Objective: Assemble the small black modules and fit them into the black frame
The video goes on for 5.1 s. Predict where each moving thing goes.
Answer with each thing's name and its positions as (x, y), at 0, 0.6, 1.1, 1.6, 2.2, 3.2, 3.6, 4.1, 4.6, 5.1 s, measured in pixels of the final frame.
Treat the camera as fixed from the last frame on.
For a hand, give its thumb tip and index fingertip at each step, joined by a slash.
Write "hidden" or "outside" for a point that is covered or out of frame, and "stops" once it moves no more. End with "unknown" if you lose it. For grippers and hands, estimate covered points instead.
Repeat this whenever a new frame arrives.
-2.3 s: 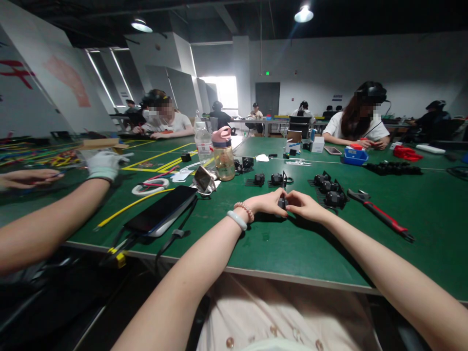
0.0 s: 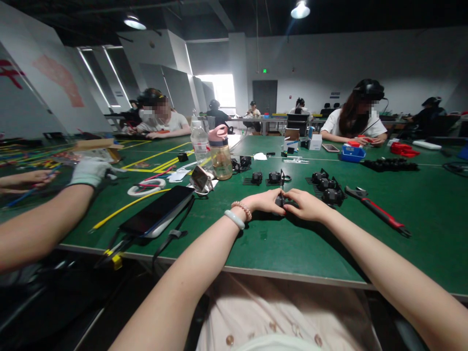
right hand: (286, 208)/(282, 200) (307, 188)/(305, 181) (324, 181)/(325, 177) (335, 179)/(340, 176) unknown

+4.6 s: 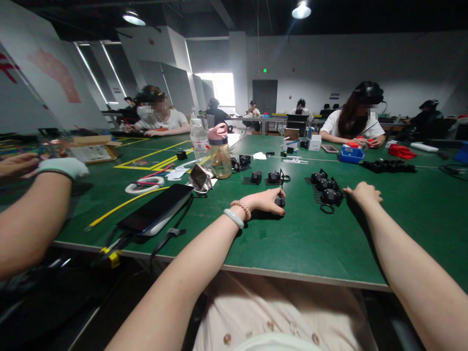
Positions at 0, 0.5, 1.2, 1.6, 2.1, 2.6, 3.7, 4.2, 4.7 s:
small black module with round collar: (280, 200) (280, 200) (279, 197) (278, 190) (277, 183) (278, 185) (278, 190) stops
adjustable wrench with red and black handle: hidden hidden (368, 189) (360, 178) (333, 185) (324, 189) (307, 194) (306, 197) (303, 196)
left hand: (282, 214)/(285, 199) (282, 214)/(286, 199) (284, 212)/(283, 197) (287, 198)/(285, 188) (276, 177)/(286, 173) (273, 174)/(289, 177) (277, 181)/(289, 180) (277, 182)/(289, 184) (272, 179)/(283, 182)
right hand: (345, 189)/(362, 188) (345, 182)/(365, 180) (345, 174)/(368, 165) (337, 169)/(360, 148) (311, 187)/(316, 163) (302, 198)/(303, 169) (293, 215)/(294, 187) (294, 217)/(293, 190) (293, 209)/(287, 185)

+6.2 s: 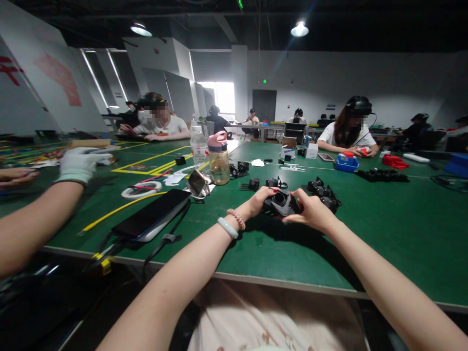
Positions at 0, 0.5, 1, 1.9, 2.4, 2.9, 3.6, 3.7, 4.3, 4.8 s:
small black module with round collar: hidden (278, 202) (279, 197) (280, 193) (280, 193) (281, 192) (281, 192) (281, 192) (273, 191) (269, 190)
right hand: (286, 221)/(290, 199) (286, 220)/(291, 200) (284, 217)/(292, 200) (283, 214)/(291, 200) (282, 214)/(291, 199) (282, 213)/(291, 200) (281, 213)/(291, 200) (281, 213)/(292, 200) (283, 216)/(292, 199) (287, 218)/(294, 196)

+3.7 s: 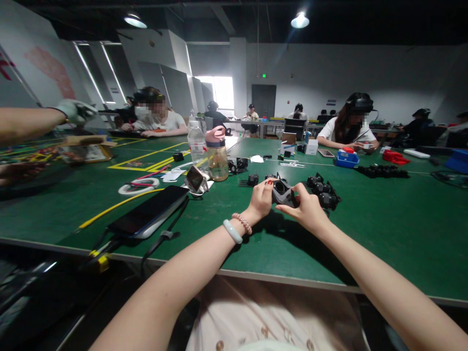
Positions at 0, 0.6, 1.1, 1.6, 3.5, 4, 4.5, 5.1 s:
small black module with round collar: (279, 188) (271, 187) (267, 186) (269, 190) hidden hidden (278, 193) (280, 189)
right hand: (279, 209)/(290, 196) (281, 212)/(290, 195) (285, 215)/(292, 192) (288, 215)/(294, 190) (286, 217)/(291, 192) (284, 218)/(290, 195) (284, 216)/(292, 194) (283, 214)/(293, 191)

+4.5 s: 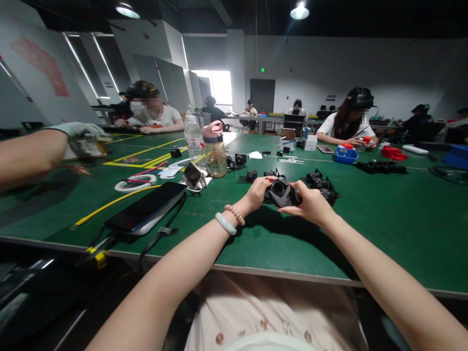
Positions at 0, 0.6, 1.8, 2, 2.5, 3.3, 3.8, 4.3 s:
small black module with round collar: (276, 189) (278, 185) (278, 184) (278, 183) (278, 184) (277, 182) (267, 176) (268, 183)
left hand: (270, 180)/(280, 184) (271, 181)/(282, 180) (270, 180)/(281, 179) (270, 180)/(281, 179) (270, 180)/(280, 179) (269, 178)/(280, 179) (259, 170)/(270, 173) (268, 174)/(274, 180)

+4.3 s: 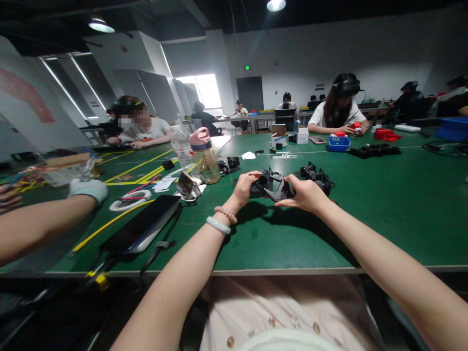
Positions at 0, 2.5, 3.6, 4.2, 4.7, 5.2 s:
small black module with round collar: (260, 184) (269, 193) (270, 186) stops
left hand: (257, 176)/(265, 180) (265, 183)/(274, 190) (264, 182)/(274, 183) stops

